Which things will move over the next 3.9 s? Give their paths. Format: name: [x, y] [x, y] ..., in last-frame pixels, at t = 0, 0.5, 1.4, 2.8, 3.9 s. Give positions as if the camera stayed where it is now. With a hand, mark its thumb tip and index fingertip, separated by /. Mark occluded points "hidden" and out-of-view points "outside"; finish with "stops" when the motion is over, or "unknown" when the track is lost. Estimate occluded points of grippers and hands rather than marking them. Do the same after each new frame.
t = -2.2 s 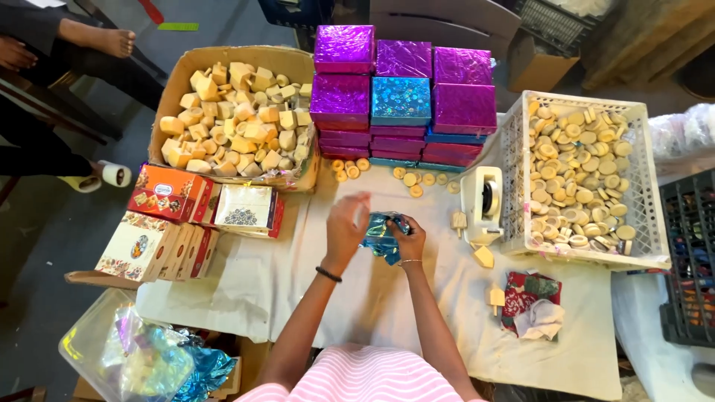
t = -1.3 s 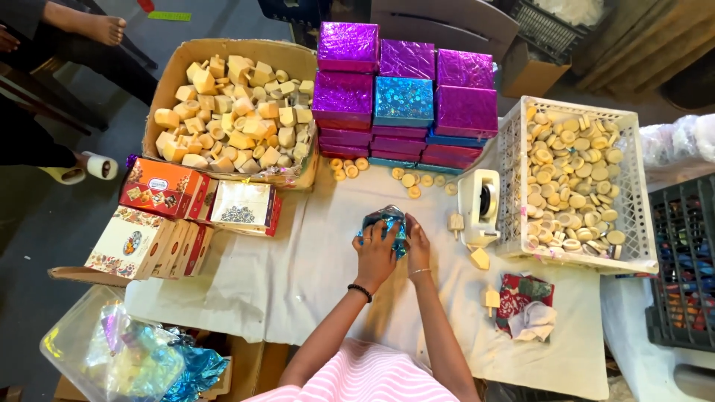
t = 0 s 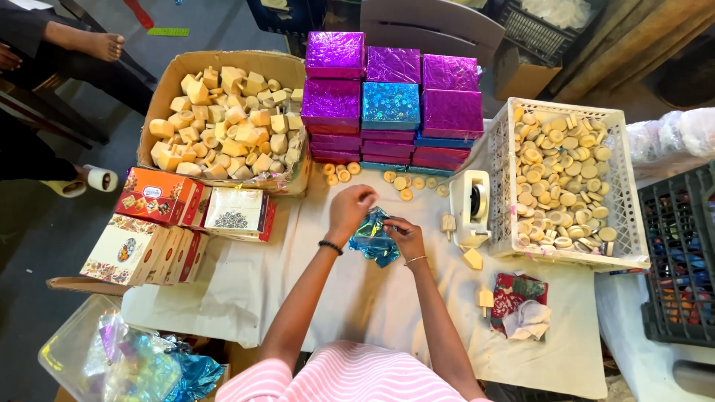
left hand: [373, 199]/[373, 199] [349, 218]/[361, 214] [366, 223]/[366, 215] [372, 232]/[372, 224] [374, 233]/[373, 228]
right hand: [385, 229]/[384, 222] [384, 228]/[383, 221] [384, 226]/[383, 215] [387, 227]/[386, 223] [462, 239]/[463, 236]

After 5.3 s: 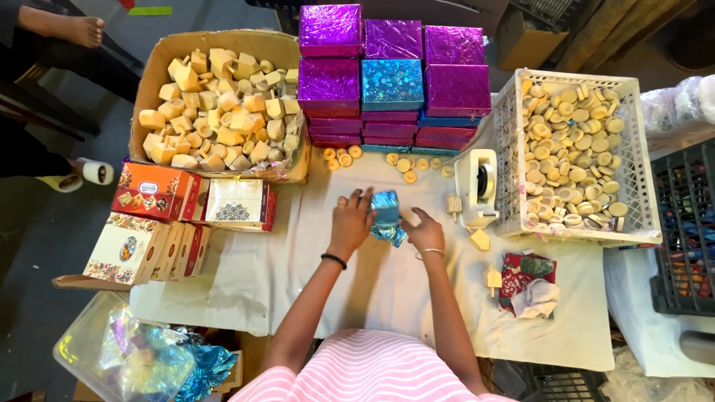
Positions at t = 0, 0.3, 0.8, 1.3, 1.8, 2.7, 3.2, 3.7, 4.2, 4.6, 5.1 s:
small box wrapped in shiny blue foil: [384, 214] [363, 211] [376, 229] [379, 215] [386, 216] [387, 220] [399, 219] [398, 217] [391, 207] [375, 212] [375, 222]
left hand: [372, 210]/[367, 191] [346, 224]/[336, 236] [358, 221]/[359, 211] [347, 210]/[355, 206] [376, 223]/[363, 198] [360, 199]/[359, 192] [359, 231]/[361, 220] [379, 228]/[371, 203] [378, 223]/[373, 200] [367, 227]/[362, 203] [371, 232]/[368, 204]
right hand: [400, 221]/[413, 209] [413, 233]/[416, 231] [393, 238]/[389, 246] [405, 224]/[406, 202] [388, 223]/[410, 197] [414, 214]/[414, 197] [423, 209]/[427, 194] [423, 215]/[430, 195] [394, 224]/[392, 209] [377, 214]/[380, 205] [378, 222]/[393, 200]

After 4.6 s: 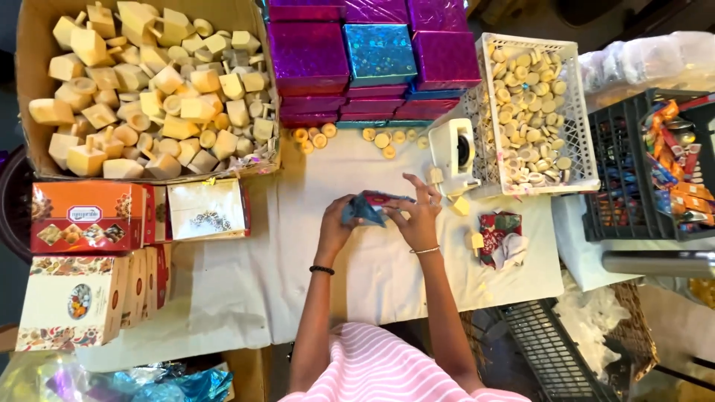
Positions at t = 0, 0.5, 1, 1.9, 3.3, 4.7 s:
left hand: [362, 222]/[354, 196] [373, 230]/[366, 199] [365, 215]/[365, 198] [362, 203]/[358, 195] [379, 248]/[381, 229] [384, 234]/[387, 209]
right hand: [384, 213]/[387, 203] [378, 218]/[390, 191] [385, 208]/[386, 190] [371, 205]/[378, 192] [383, 216]/[388, 205] [396, 209]/[402, 201]

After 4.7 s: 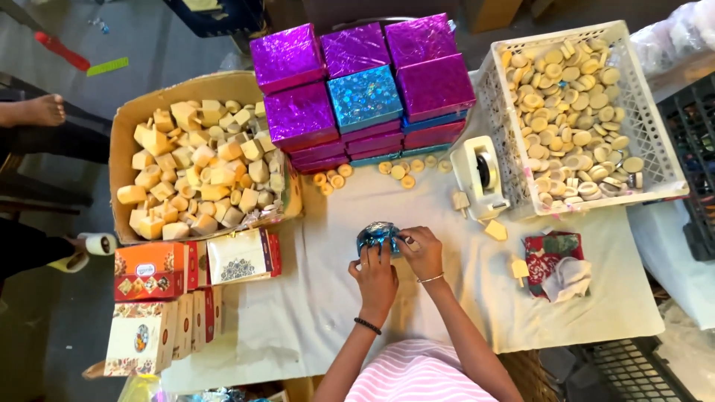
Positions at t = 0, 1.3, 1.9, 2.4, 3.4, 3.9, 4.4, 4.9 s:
small box wrapped in shiny blue foil: [379, 238] [378, 240] [383, 246] [383, 245] [387, 252] [390, 254] [390, 255] [386, 242]
left hand: [389, 268]/[385, 243] [383, 271]/[385, 245] [369, 255]/[356, 246] [379, 253]/[377, 250] [380, 252]/[378, 240] [376, 255]/[374, 236] [384, 263]/[380, 246] [374, 256]/[374, 245]
right hand: [396, 241]/[401, 233] [394, 241]/[401, 230] [398, 245]/[392, 242] [399, 246]/[392, 242] [396, 251]/[397, 240] [395, 249]/[398, 240] [397, 249]/[399, 245] [471, 206]/[476, 193]

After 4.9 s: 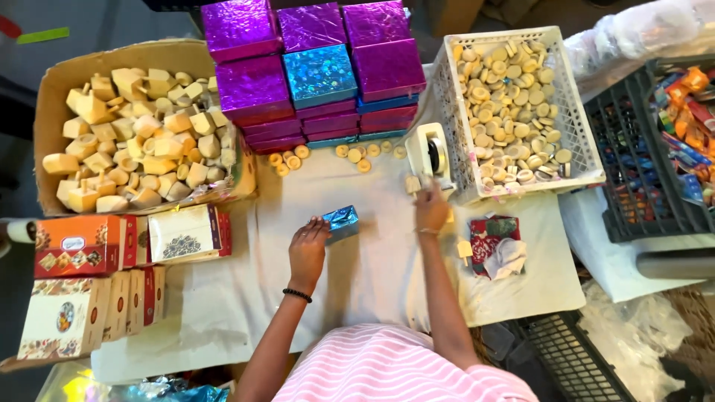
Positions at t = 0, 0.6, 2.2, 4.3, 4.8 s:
small box wrapped in shiny blue foil: [340, 220] [345, 217] [320, 143] [316, 7] [315, 10]
left hand: [328, 234]/[328, 223] [332, 228]/[330, 219] [289, 306]/[274, 303] unknown
right hand: [423, 189]/[428, 177] [453, 195]/[458, 198] [340, 163]/[341, 135] [314, 59]/[319, 11] [313, 57]/[312, 17]

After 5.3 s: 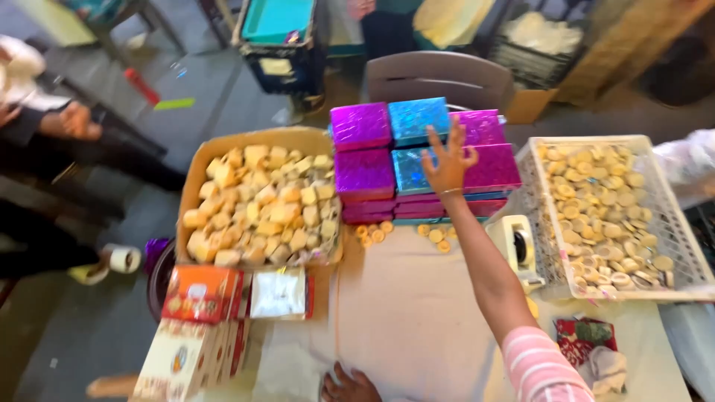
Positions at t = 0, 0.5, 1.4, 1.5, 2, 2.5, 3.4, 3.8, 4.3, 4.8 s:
crumpled blue and silver foil sheet: hidden outside outside outside outside outside outside outside [341, 348] [403, 347]
left hand: [354, 369]/[335, 364] [357, 362]/[338, 356] [327, 389]/[300, 396] [326, 392]/[298, 400] outside outside outside outside [298, 385]/[285, 367] [357, 359]/[340, 350]
right hand: [424, 151]/[430, 125] [428, 338]/[432, 313] [418, 338]/[419, 315] [416, 337]/[418, 313] [419, 315]/[420, 294] [419, 319]/[422, 298] outside outside [420, 329]/[414, 346] [467, 345]/[463, 353]

